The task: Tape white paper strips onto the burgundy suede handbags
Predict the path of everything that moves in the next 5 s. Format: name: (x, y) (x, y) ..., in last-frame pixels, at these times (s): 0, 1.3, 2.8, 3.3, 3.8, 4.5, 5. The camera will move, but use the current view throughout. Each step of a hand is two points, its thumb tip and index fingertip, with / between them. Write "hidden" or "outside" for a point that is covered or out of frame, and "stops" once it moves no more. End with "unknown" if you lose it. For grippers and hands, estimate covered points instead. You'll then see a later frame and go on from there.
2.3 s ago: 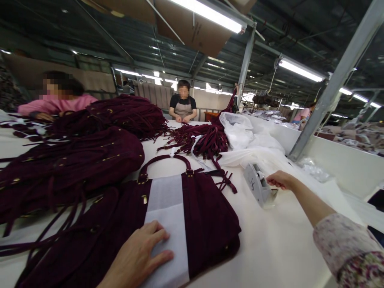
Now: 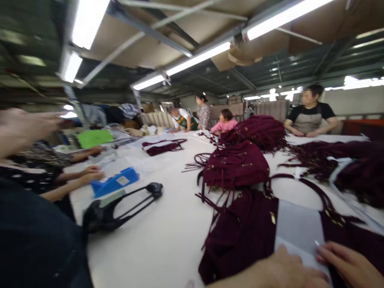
piece of clear tape: (316, 244) (307, 231) hidden hidden hidden hidden hidden
piece of clear tape: hidden hidden hidden hidden outside (269, 224) (271, 221)
left hand: outside outside/(321, 280) (313, 283)/(304, 257) (315, 287)/(307, 267) outside/(305, 279) outside/(307, 283) outside/(306, 285)
right hand: (311, 240)/(312, 249) (313, 225)/(326, 222) unknown

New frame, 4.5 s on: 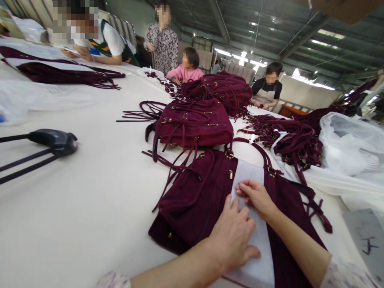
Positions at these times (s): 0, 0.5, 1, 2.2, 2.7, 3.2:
burgundy suede handbag with white paper band: (241, 216) (241, 216) (241, 216) (241, 216) (241, 216) (253, 225)
piece of clear tape: (236, 191) (239, 188) (239, 187) (248, 185) (261, 212) (261, 212)
left hand: (265, 257)/(251, 227) (264, 256)/(251, 229) (262, 257)/(251, 226) (262, 260)/(248, 229) (260, 259)/(252, 230) (163, 205)/(166, 201)
right hand: (239, 184)/(239, 187) (238, 182)/(238, 185) (238, 182)/(237, 185) (247, 181)/(244, 175) (252, 262)/(250, 224) (234, 241)/(220, 226)

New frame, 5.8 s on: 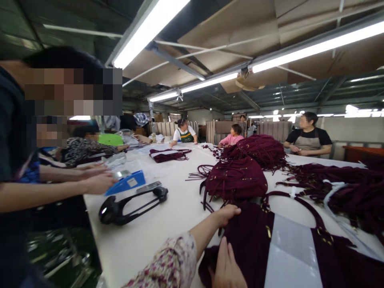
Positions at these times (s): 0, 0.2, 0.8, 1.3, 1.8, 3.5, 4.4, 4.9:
burgundy suede handbag with white paper band: (287, 252) (297, 287) (293, 282) (295, 270) (296, 272) (297, 239) (308, 239) (283, 232)
left hand: (247, 207)/(244, 213) (231, 213)/(231, 218) (227, 257)/(233, 254) (241, 211)/(242, 219) (248, 206)/(245, 204) outside outside outside
right hand: (216, 259)/(226, 242) (225, 266)/(229, 238) (229, 282)/(215, 252) (215, 280)/(209, 256) (205, 285)/(204, 256) outside unknown

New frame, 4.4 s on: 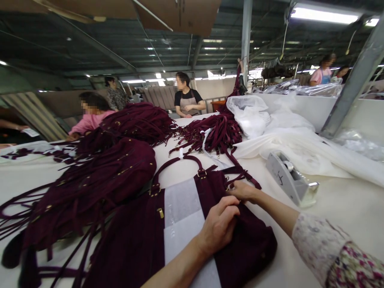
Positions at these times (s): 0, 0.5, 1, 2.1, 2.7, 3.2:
burgundy suede handbag with white paper band: (183, 230) (170, 233) hidden (181, 239) (181, 239) (181, 242)
left hand: (234, 217)/(238, 217) (234, 230)/(240, 219) unknown

